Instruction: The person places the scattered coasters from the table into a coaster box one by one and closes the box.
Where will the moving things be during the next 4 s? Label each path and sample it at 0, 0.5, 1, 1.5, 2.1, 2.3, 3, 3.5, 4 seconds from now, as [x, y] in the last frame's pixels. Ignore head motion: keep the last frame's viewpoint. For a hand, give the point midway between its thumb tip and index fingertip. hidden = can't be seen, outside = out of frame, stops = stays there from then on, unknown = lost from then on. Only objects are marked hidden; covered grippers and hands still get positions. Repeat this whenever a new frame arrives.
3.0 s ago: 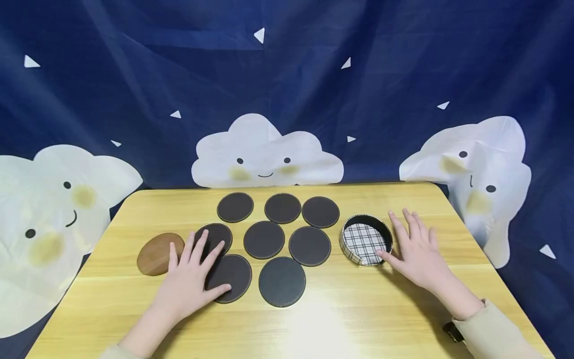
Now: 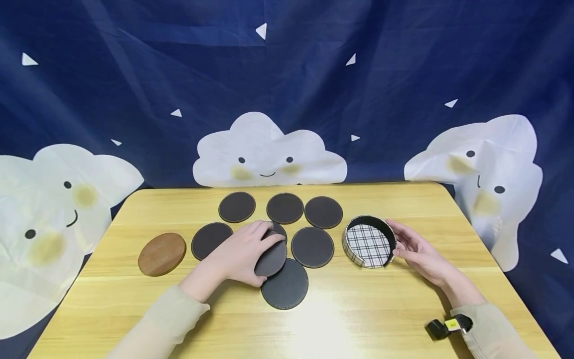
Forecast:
round dark brown coaster: [266, 253] [293, 243] [325, 235] [362, 235] [373, 241] [372, 243] [370, 246] stops
left hand: [272, 259] [300, 249] [333, 241] [371, 242] [382, 248] [381, 249] [379, 251] [353, 259] [311, 268]

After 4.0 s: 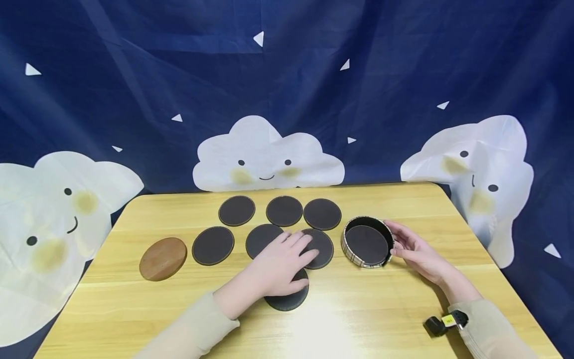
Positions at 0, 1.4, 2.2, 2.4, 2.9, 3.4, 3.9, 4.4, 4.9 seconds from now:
round dark green-grey coaster: [286, 286] [288, 287] [301, 276] [306, 270] [318, 259] [331, 248] [353, 238] [367, 241] [370, 240]
left hand: [311, 269] [296, 295] [309, 284] [315, 278] [328, 268] [341, 256] [363, 246] [377, 248] [382, 248]

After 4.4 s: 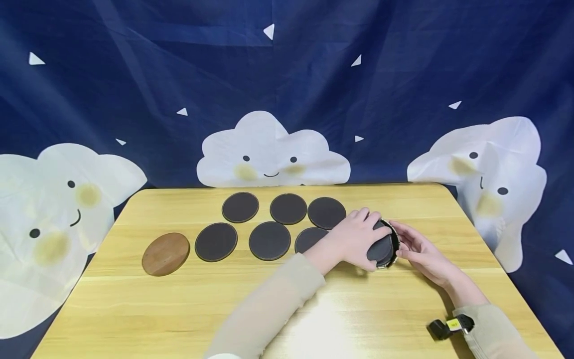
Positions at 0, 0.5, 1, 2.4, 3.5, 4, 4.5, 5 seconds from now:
left hand: [383, 249] [388, 249] [388, 249] [387, 247] [352, 244] [335, 248] [333, 256] [331, 256]

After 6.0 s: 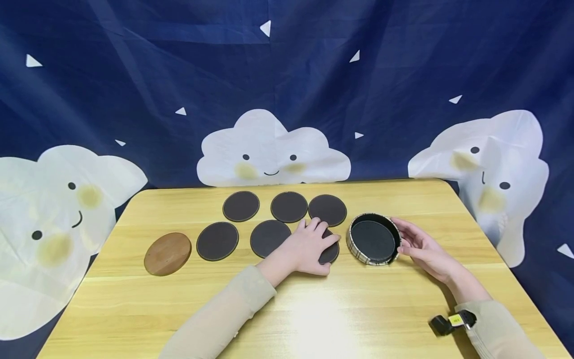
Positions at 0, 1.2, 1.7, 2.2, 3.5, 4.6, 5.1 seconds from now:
round dark brown coaster: [320, 246] [333, 236] [352, 231] [369, 234] [379, 238] [378, 239] [375, 240]
left hand: [333, 252] [347, 240] [365, 236] [381, 240] [394, 248] [393, 246] [384, 247]

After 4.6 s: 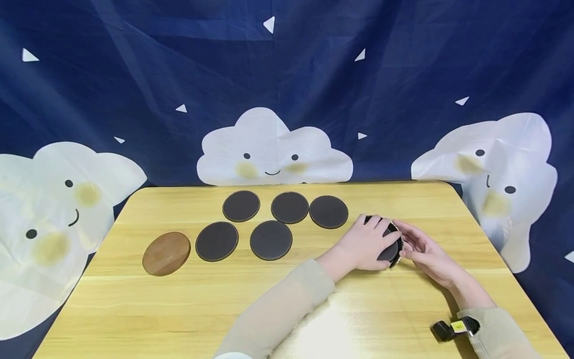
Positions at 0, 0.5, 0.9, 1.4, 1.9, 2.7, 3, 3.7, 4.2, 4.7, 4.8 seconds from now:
left hand: [396, 250] [386, 250] [373, 247] [348, 236] [341, 228] [346, 220] [347, 218] [343, 217] [342, 218] [346, 219] [347, 218]

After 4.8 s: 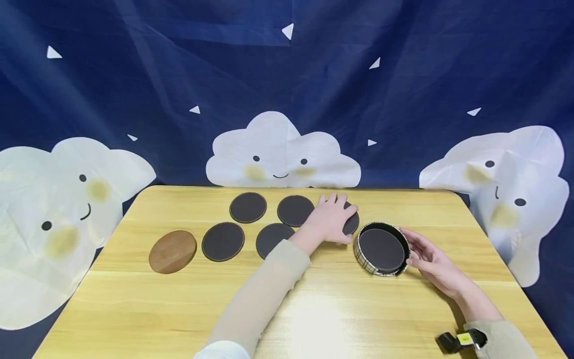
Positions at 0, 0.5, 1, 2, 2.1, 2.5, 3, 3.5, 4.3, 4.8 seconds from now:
round dark brown coaster: [341, 218] [357, 220] [374, 229] [389, 247] stops
left hand: [354, 224] [369, 227] [385, 239] [402, 257] [402, 258] [401, 260] [401, 259] [401, 260] [400, 259] [400, 255]

